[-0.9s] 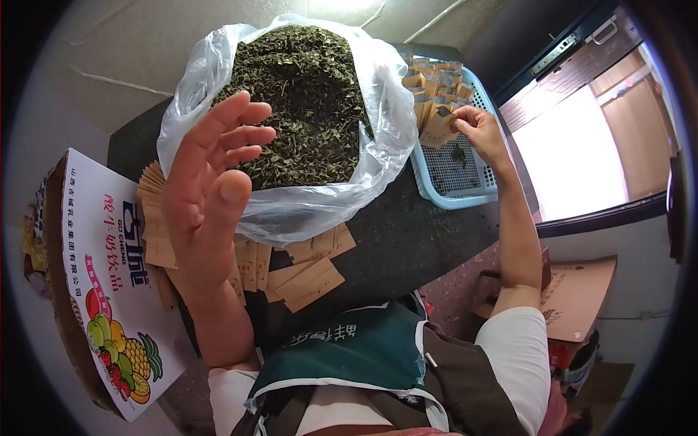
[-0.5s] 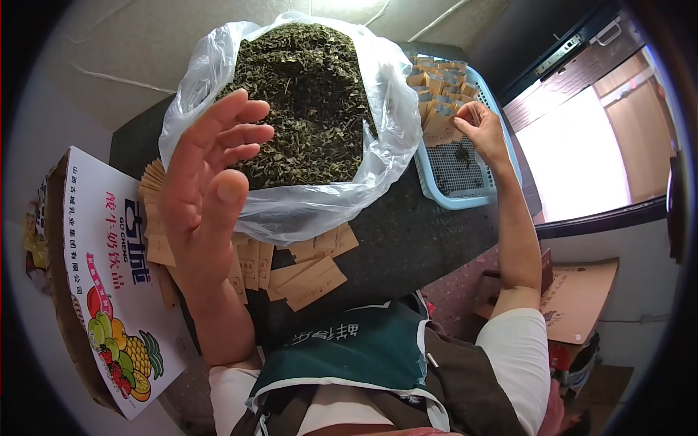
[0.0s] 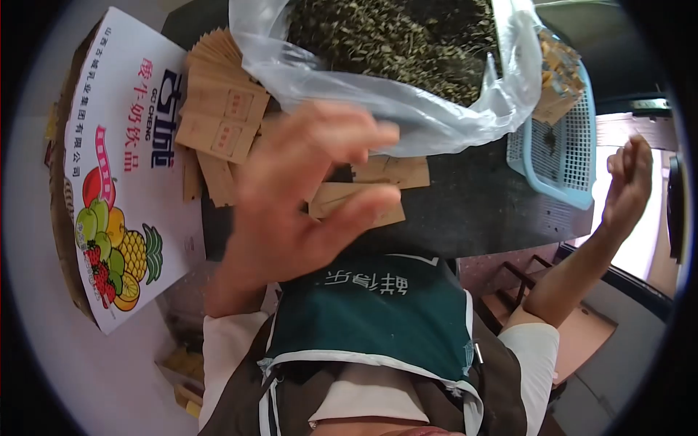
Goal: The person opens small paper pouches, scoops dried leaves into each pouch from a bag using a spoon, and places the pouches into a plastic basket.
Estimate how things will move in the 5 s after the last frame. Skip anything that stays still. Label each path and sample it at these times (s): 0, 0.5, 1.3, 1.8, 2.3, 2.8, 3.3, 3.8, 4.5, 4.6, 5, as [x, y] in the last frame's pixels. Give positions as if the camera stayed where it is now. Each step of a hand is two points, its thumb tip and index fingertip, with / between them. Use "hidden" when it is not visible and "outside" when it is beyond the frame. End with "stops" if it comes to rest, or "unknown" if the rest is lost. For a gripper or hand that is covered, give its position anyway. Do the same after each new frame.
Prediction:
small brown paper pouch: [351, 203] [371, 209] [380, 197] [393, 112] [344, 69] [332, 59] [381, 27] [369, 3] [370, 6] [377, 10] [382, 1]
clear plastic spoon: hidden [538, 205] [453, 193] [489, 94] [496, 43] [422, 11] outside [460, 5] outside outside [607, 16]
left hand: [396, 211]/[379, 120] [372, 237]/[368, 188] [391, 230]/[368, 148] [397, 150]/[377, 63] [363, 95]/[320, 23] [350, 80]/[305, 17] [403, 46]/outside [379, 16]/outside [380, 21]/outside [390, 24]/outside [400, 19]/outside
right hand: [639, 148]/[627, 135] [608, 164]/[560, 158] [502, 189]/[478, 175] [511, 55]/[494, 79] [520, 19]/[520, 36] outside/[431, 4] outside outside outside outside outside

